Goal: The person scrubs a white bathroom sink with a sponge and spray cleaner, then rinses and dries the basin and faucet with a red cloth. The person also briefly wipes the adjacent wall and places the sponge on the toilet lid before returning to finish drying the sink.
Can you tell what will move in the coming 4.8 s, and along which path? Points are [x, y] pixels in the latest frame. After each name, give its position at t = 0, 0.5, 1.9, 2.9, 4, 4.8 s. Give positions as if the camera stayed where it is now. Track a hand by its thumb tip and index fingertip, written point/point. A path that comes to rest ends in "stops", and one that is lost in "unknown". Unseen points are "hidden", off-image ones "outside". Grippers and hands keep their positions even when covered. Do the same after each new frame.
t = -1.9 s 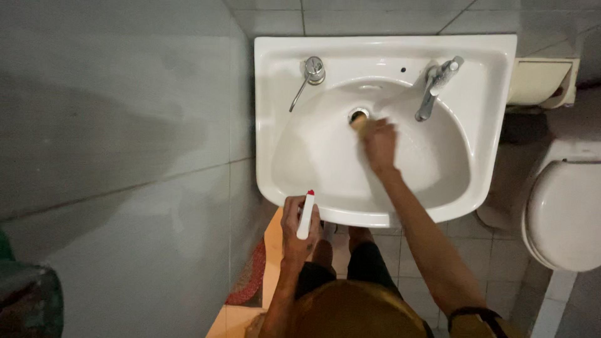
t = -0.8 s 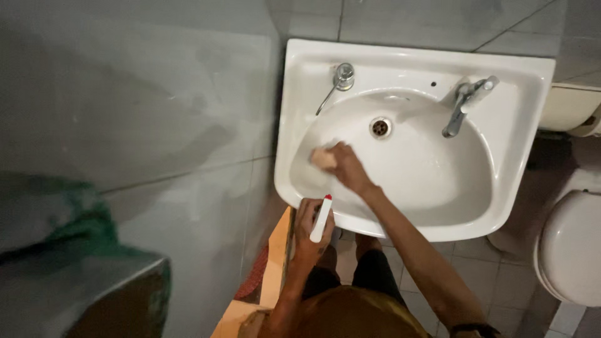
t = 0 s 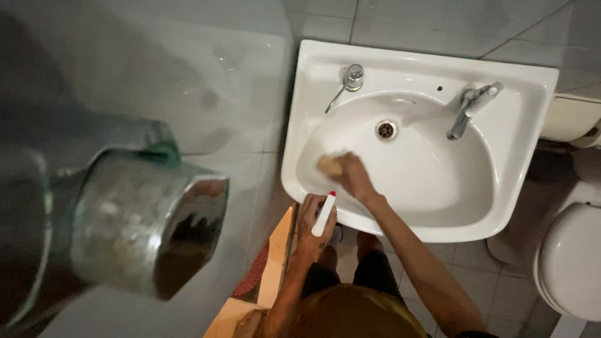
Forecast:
tan sponge: [330, 166] [326, 176] [324, 192] [329, 206] [436, 244] [454, 231]
spray bottle with white head and red nozzle: [324, 215] [314, 218] [301, 218] [287, 220] [288, 237] [318, 234]
left hand: [332, 207]/[328, 198] [322, 208]/[316, 201] [312, 209]/[307, 202] [298, 216]/[296, 207] [298, 228]/[295, 213] [331, 228]/[328, 214]
right hand: [333, 176]/[336, 162] [327, 181]/[325, 172] [336, 199]/[329, 191] [332, 217]/[329, 207] [412, 238]/[419, 247] [440, 238]/[449, 228]

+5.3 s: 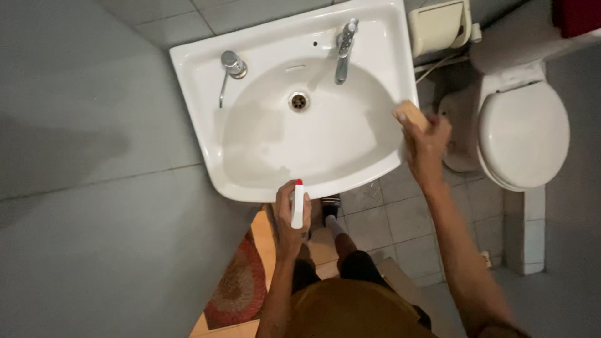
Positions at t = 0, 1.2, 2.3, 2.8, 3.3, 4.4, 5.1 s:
tan sponge: [410, 115] [419, 48] outside [390, 67] [372, 47] [399, 30] [401, 24]
spray bottle with white head and red nozzle: [298, 206] [346, 177] [345, 174] [346, 177] stops
left hand: [304, 192]/[297, 181] [351, 166]/[342, 157] [351, 165]/[344, 158] [351, 166]/[345, 158] [353, 169]/[346, 160] [353, 171]/[347, 163] [353, 174]/[346, 166]
right hand: [406, 129]/[402, 114] [415, 67]/[418, 52] [395, 13]/outside [400, 84]/[387, 73] [381, 66]/[369, 53] [405, 53]/[397, 36] [403, 52]/[397, 39]

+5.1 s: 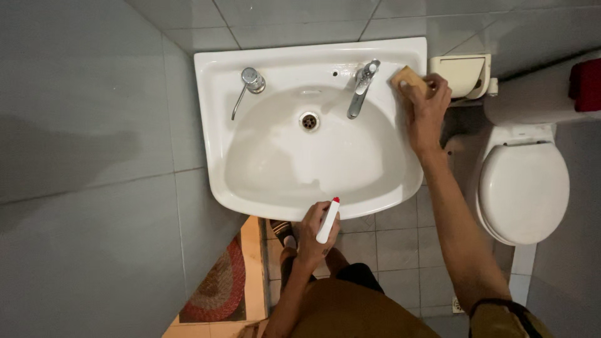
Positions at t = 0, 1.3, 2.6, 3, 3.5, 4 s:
tan sponge: [409, 81] [414, 129] [412, 139] [417, 173] [415, 75] [377, 191]
right hand: [407, 107]/[403, 94] [411, 147]/[410, 135] [414, 154]/[426, 135] [415, 180]/[428, 161] [413, 94]/[429, 70] [381, 199]/[383, 180]

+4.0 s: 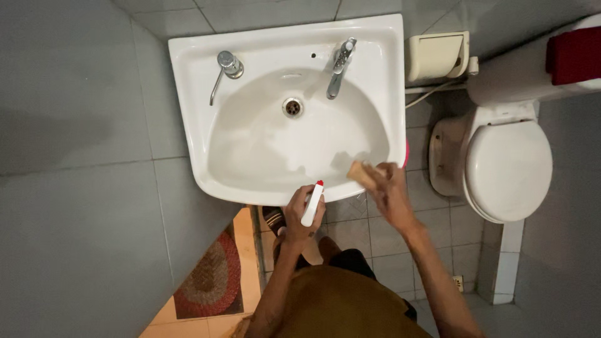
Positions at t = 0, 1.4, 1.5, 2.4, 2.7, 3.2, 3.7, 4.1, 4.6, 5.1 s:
tan sponge: [362, 175] [309, 184] [321, 184] [349, 182] [309, 191] [270, 197] [291, 202] [270, 184] [215, 192] [291, 187]
spray bottle with white head and red nozzle: [313, 205] [283, 206] [282, 207] [276, 209] [249, 212] [238, 213] [224, 226] [221, 230] [209, 233] [202, 236]
left hand: [321, 195]/[316, 186] [289, 197]/[281, 187] [288, 197]/[281, 186] [282, 198]/[276, 189] [253, 199]/[245, 190] [240, 200]/[229, 193] [227, 213]/[215, 205] [221, 217]/[210, 210] [214, 223]/[201, 211] [209, 224]/[191, 208]
right hand: [367, 182]/[369, 163] [309, 195]/[303, 183] [323, 192]/[321, 181] [345, 190]/[342, 185] [308, 202]/[306, 196] [278, 210]/[273, 202] [291, 212]/[285, 201] [272, 198]/[266, 186] [223, 208]/[212, 194] [288, 196]/[285, 183]

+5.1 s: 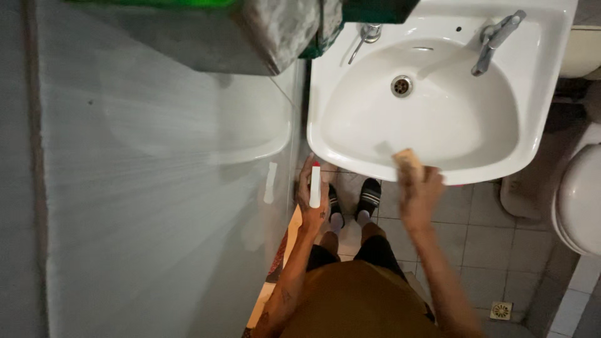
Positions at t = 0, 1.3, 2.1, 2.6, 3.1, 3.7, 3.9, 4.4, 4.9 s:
tan sponge: [408, 162] [317, 119] [319, 57] [318, 58] [329, 43] [314, 66] [306, 107] [300, 119] [306, 138]
spray bottle with white head and red nozzle: [316, 186] [314, 180] [310, 175] [308, 171] [309, 172] [306, 168] [304, 166] [300, 170] [301, 178]
left hand: [325, 176]/[313, 157] [324, 172]/[318, 161] [319, 167]/[312, 158] [319, 164]/[311, 153] [317, 163]/[313, 152] [316, 161]/[309, 149] [313, 162]/[306, 145] [311, 162]/[306, 153] [308, 172]/[301, 158]
right hand: [400, 172]/[405, 157] [320, 130]/[324, 107] [319, 75]/[329, 54] [316, 77]/[327, 55] [326, 62]/[339, 43] [314, 73]/[322, 50] [305, 116]/[311, 89] [305, 128]/[305, 101] [310, 151]/[306, 123]

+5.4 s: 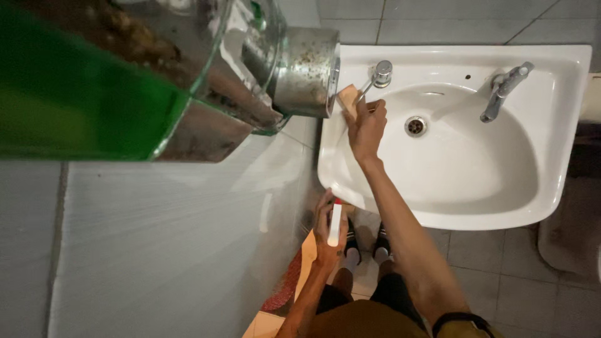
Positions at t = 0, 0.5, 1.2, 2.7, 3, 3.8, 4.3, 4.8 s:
tan sponge: [349, 100] [370, 93] [392, 104] [398, 95] [438, 106] [350, 58] [345, 35] [339, 49]
spray bottle with white head and red nozzle: [334, 223] [346, 209] [355, 201] [380, 136] [395, 139] [368, 134] [340, 135] [352, 135]
chrome soap pump with thin spout: [380, 77] [380, 77] [380, 77] [380, 77] [388, 74] [398, 44] stops
left hand: [342, 214]/[338, 205] [355, 200]/[349, 189] [369, 190]/[367, 178] [389, 135]/[378, 114] [403, 140]/[396, 116] [379, 138]/[366, 116] [358, 131]/[342, 115] [369, 133]/[351, 115]
right hand: [342, 119]/[353, 100] [363, 110]/[378, 95] [389, 111]/[400, 98] [396, 109]/[409, 85] [424, 115]/[439, 94] [346, 65]/[358, 61] [347, 52]/[352, 32] [348, 58]/[352, 40]

